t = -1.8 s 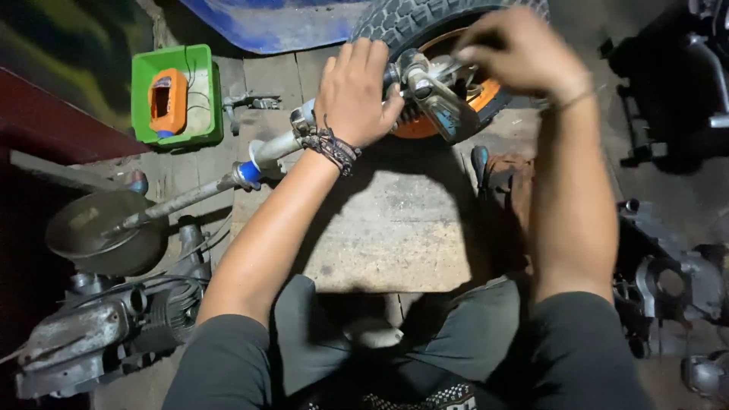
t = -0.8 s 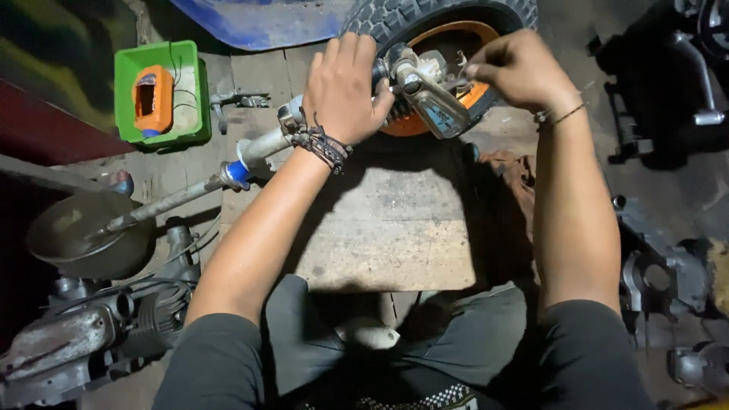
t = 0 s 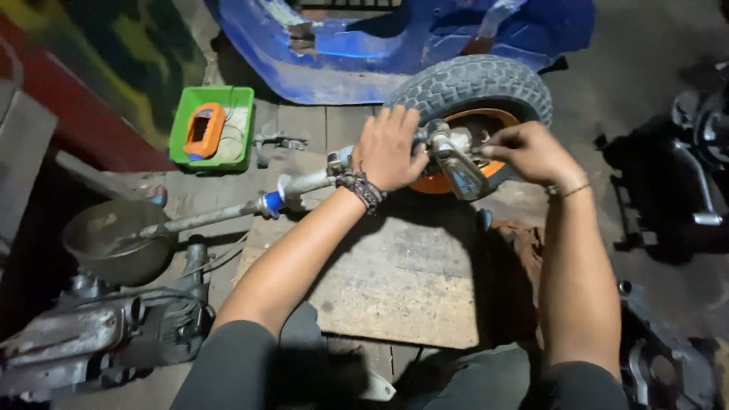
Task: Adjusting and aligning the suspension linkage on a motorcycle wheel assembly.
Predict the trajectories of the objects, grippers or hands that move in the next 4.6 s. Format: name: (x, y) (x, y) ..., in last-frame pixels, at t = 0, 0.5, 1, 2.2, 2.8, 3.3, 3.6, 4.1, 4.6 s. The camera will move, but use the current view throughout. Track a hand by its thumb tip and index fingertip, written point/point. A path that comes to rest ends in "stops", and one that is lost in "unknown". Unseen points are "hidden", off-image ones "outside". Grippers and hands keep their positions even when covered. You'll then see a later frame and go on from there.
small steel wrench: (481, 150) (492, 125) (482, 131) (470, 133) (471, 134) (474, 133) (465, 134) (457, 126) (482, 132)
right hand: (486, 153)/(485, 154) (503, 117)/(502, 119) (491, 119)/(482, 120) (486, 122)/(480, 125) (487, 124)/(479, 125) (490, 127)/(483, 128) (475, 127)/(470, 128) (465, 135)/(454, 132) (492, 121)/(487, 123)

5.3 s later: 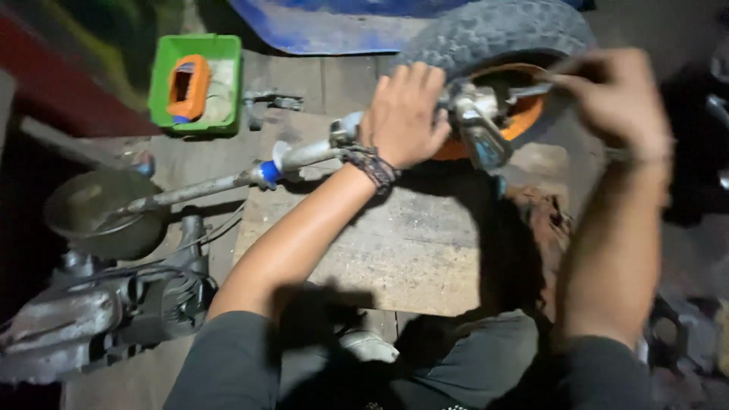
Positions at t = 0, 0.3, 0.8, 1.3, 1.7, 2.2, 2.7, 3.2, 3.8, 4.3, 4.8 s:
small steel wrench: (535, 88) (543, 82) (487, 88) (504, 84) (524, 87) (487, 93) (521, 87) (485, 100) (488, 99) (489, 95) (489, 92)
right hand: (544, 78)/(542, 79) (563, 71)/(555, 74) (490, 96)/(483, 100) (518, 75)/(506, 81) (541, 73)/(532, 75) (489, 99)/(482, 101) (536, 76)/(528, 79) (497, 98)/(486, 103) (491, 101)/(484, 103) (487, 97)/(479, 92) (494, 95)/(485, 97)

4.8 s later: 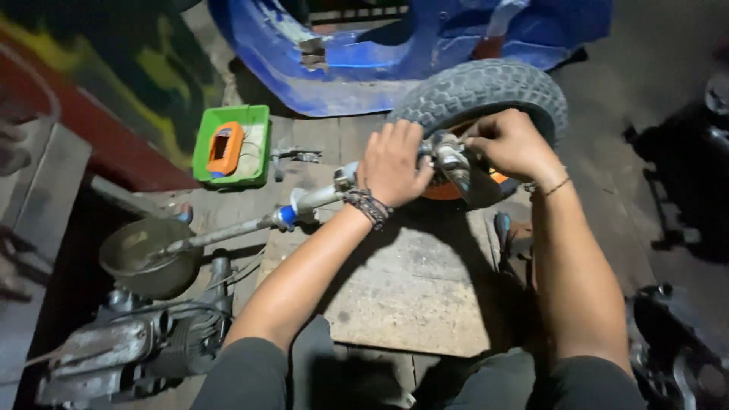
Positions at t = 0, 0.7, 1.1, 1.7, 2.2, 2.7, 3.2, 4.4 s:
small steel wrench: (466, 137) (466, 139) (492, 139) (488, 157) (491, 154) (512, 159) (530, 135) (506, 198)
right hand: (469, 139)/(464, 141) (468, 147)/(465, 149) (505, 127)/(499, 133) (494, 149)/(490, 149) (505, 151)/(496, 157) (517, 156)/(534, 154) (540, 134)/(549, 140) (504, 200)/(516, 202)

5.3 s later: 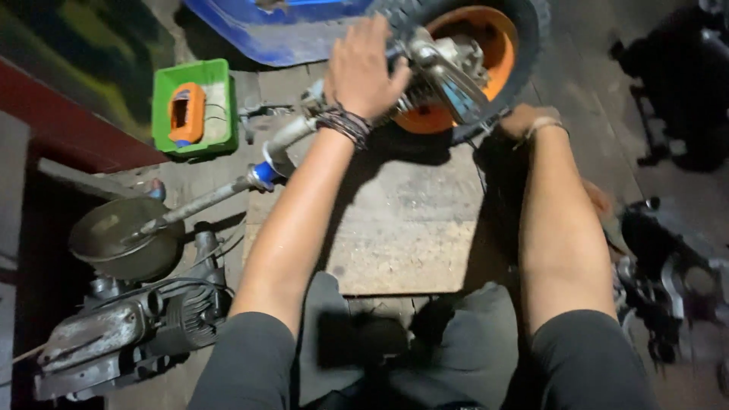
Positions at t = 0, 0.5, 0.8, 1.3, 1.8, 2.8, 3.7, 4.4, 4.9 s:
small steel wrench: (490, 128) (509, 85) (505, 72) (497, 47) (489, 53) (491, 73) hidden (477, 134) (520, 121)
left hand: (405, 57)/(385, 21) (396, 42)/(376, 14) (392, 49)/(373, 15) (391, 50)/(375, 29) (393, 50)/(376, 30) (395, 60)/(378, 38) (395, 49)/(384, 17) (399, 54)/(388, 24) (398, 55)/(387, 24)
right hand: (502, 123)/(514, 128) (516, 86)/(521, 94) (494, 65)/(492, 65) (503, 44)/(510, 48) (494, 49)/(506, 46) (498, 68)/(506, 68) (470, 128)/(468, 121) (486, 130)/(481, 136) (529, 122)/(528, 124)

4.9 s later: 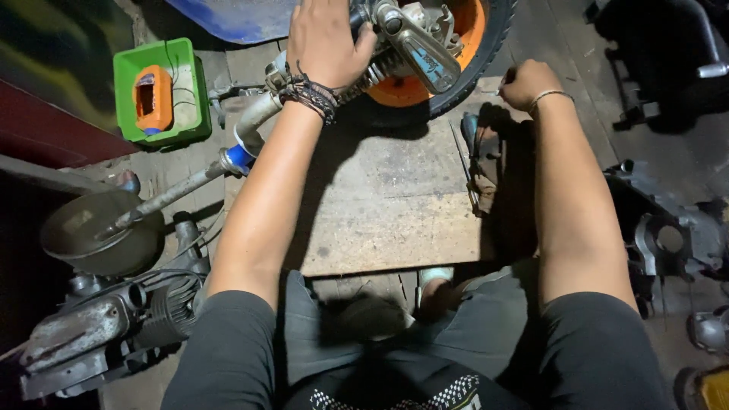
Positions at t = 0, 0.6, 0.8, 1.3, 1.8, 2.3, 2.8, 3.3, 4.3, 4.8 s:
small steel wrench: (499, 89) (502, 48) (476, 21) (453, 20) (470, 2) (474, 4) (456, 7) (458, 45) (463, 30) (455, 46)
left hand: (367, 21)/outside (368, 18)/outside (370, 18)/outside (370, 27)/outside (368, 28)/(346, 5) (366, 30)/(346, 11) (365, 31)/(343, 12) (369, 41)/(348, 16) (374, 42)/(351, 20) (394, 42)/(351, 17)
right hand: (509, 89)/(508, 92) (501, 46)/(507, 55) (490, 7)/outside (447, 2)/(452, 24) outside/(469, 0) outside outside/(474, 12) (465, 36)/(479, 42) (471, 19)/(479, 32) (464, 42)/(470, 49)

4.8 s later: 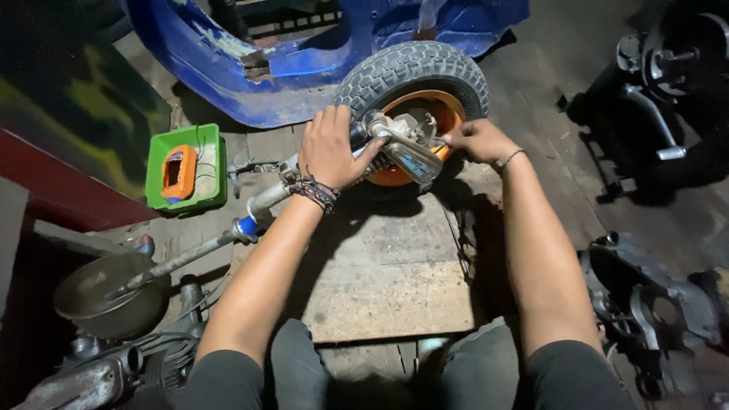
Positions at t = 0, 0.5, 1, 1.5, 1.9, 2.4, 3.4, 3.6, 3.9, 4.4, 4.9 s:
small steel wrench: (439, 140) (441, 136) (447, 129) (443, 144) (433, 141) (420, 137) (441, 124) (439, 119) (439, 119) (449, 133) (441, 127)
left hand: (383, 144)/(349, 125) (389, 150)/(350, 126) (390, 144)/(349, 124) (390, 143)/(348, 124) (397, 152)/(357, 116) (397, 145)/(357, 121) (398, 143)/(358, 122) (397, 143)/(357, 116) (398, 147)/(359, 123) stops
right hand: (446, 138)/(452, 143) (449, 134)/(456, 138) (452, 124)/(458, 133) (449, 142)/(470, 145) (434, 144)/(442, 146) (421, 139)/(432, 145) (448, 113)/(463, 122) (446, 109)/(461, 115) (444, 109)/(457, 110) (461, 120)/(470, 119) (448, 126)/(457, 124)

